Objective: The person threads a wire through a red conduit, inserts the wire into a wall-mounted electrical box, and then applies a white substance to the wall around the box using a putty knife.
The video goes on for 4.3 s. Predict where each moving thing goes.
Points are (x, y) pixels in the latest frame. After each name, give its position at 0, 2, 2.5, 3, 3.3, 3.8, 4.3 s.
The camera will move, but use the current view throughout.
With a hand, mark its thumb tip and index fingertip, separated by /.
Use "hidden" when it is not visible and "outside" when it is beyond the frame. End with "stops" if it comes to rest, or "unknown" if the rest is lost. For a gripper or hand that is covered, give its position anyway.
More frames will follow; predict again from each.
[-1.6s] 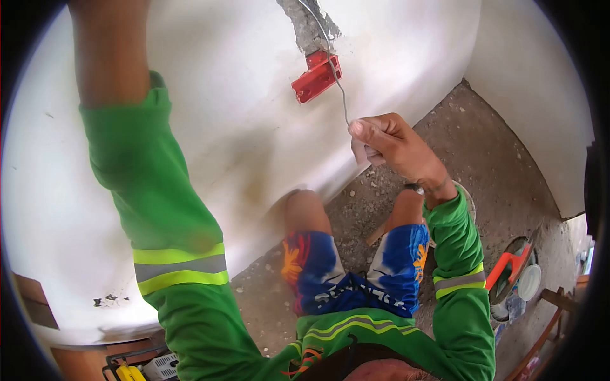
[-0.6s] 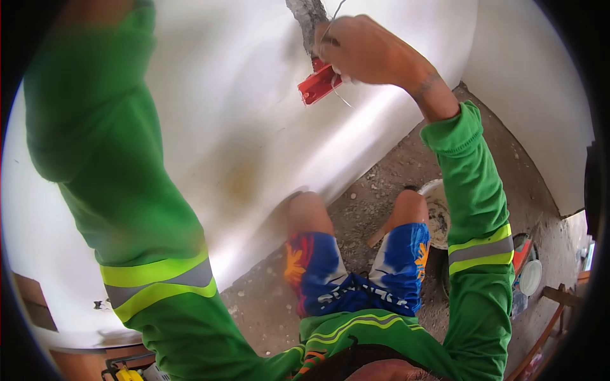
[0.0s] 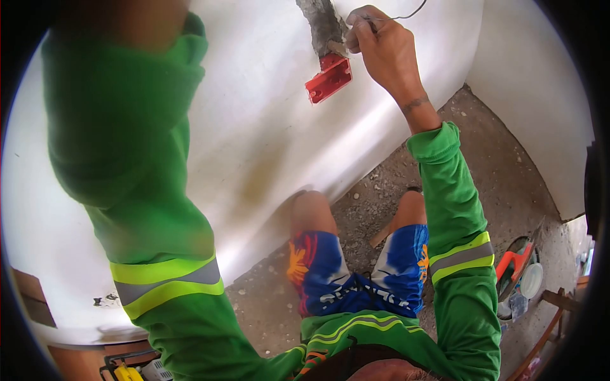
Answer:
thin metal wire: (405, 16) hidden hidden (339, 80) (339, 83) (343, 86) (344, 90)

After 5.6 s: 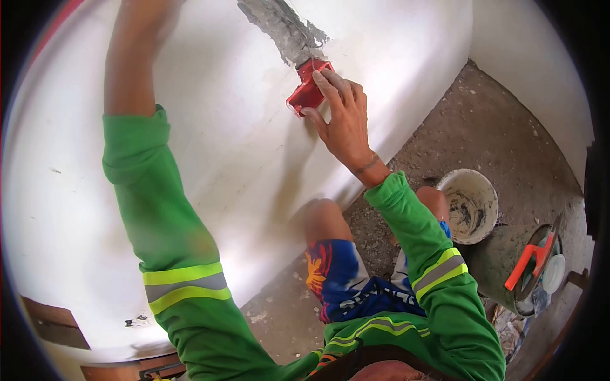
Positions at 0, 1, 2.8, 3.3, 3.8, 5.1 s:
thin metal wire: (314, 69) (313, 67) hidden (210, 310) hidden (318, 274)
red corrugated conduit: hidden hidden hidden (90, 326) (105, 265) (289, 236)

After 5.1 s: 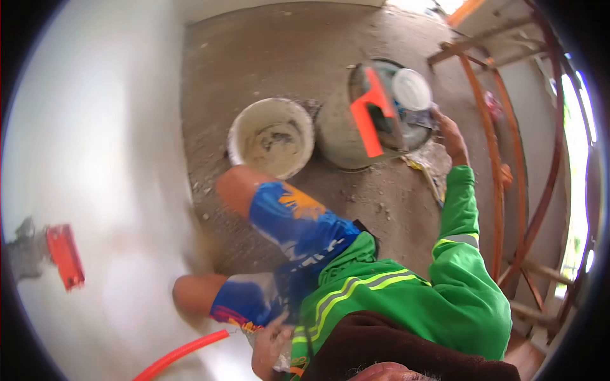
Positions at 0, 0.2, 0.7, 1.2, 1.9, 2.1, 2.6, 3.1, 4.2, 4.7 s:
red corrugated conduit: (179, 353) outside outside outside stops
metal putty knife: (419, 118) (439, 119) (312, 52) (120, 204) (98, 220) (95, 243) (101, 243) (120, 289) (113, 298) (99, 274)
left hand: (289, 332)/(286, 317) (256, 307)/(246, 290) (209, 308)/(202, 305) (207, 326)/(187, 332) (196, 320)/(174, 326) (197, 322)/(175, 327) (201, 324)/(180, 326) stops
right hand: (443, 113)/(440, 110) (449, 119)/(446, 108) (258, 114)/(246, 104) (109, 215)/(111, 215) (96, 256)/(86, 231) (94, 278)/(79, 252) (103, 273)/(87, 256) (132, 304)/(101, 297) (130, 312)/(94, 308) (116, 302)/(85, 297)

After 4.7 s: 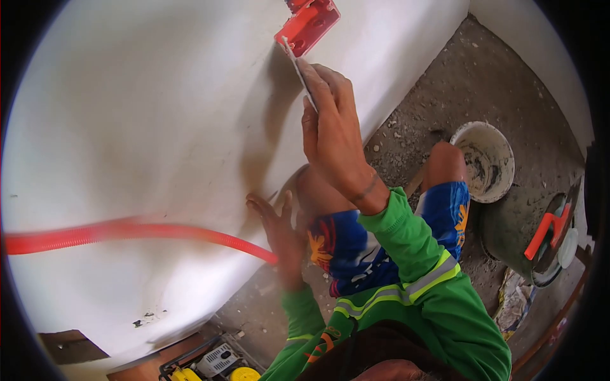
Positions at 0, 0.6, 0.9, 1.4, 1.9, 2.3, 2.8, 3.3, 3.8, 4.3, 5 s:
metal putty knife: (300, 74) (296, 71) (275, 96) (285, 80) (282, 77) (316, 93) (369, 38) (368, 35) (363, 42) stops
right hand: (310, 106)/(299, 62) (308, 106)/(295, 59) (302, 130)/(280, 78) (294, 125)/(279, 71) (294, 117)/(287, 61) (320, 123)/(314, 82) (376, 48)/(376, 32) (375, 42)/(372, 26) (369, 49)/(365, 34) (366, 50)/(359, 35) (366, 52)/(366, 40)

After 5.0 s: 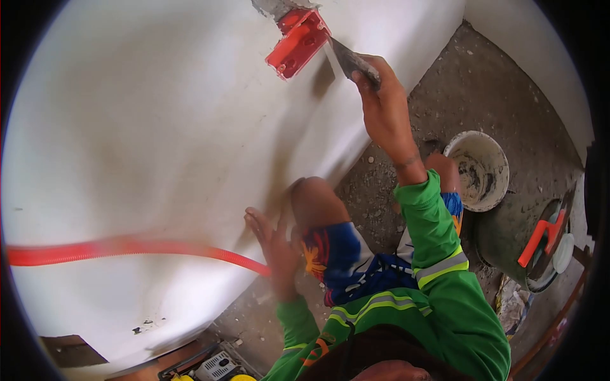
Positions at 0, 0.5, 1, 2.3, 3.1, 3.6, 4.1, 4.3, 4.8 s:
metal putty knife: (354, 63) (378, 96) (407, 133) hidden (462, 190) (458, 201) (460, 207) (451, 207) (480, 163)
left hand: (298, 224)/(284, 205) (306, 228)/(286, 207) (315, 222)/(287, 204) (319, 213)/(288, 196) (440, 209)/(440, 212) (437, 216)/(438, 219) (438, 218)/(438, 220) (440, 220)/(439, 221) (427, 214)/(429, 212)
right hand: (356, 70)/(356, 58) (383, 95)/(378, 91) (416, 131)/(411, 123) (456, 185)/(452, 182) (455, 205)/(455, 205) (457, 198)/(459, 198) (456, 204)/(460, 203) (449, 201)/(452, 201) (487, 159)/(482, 153)

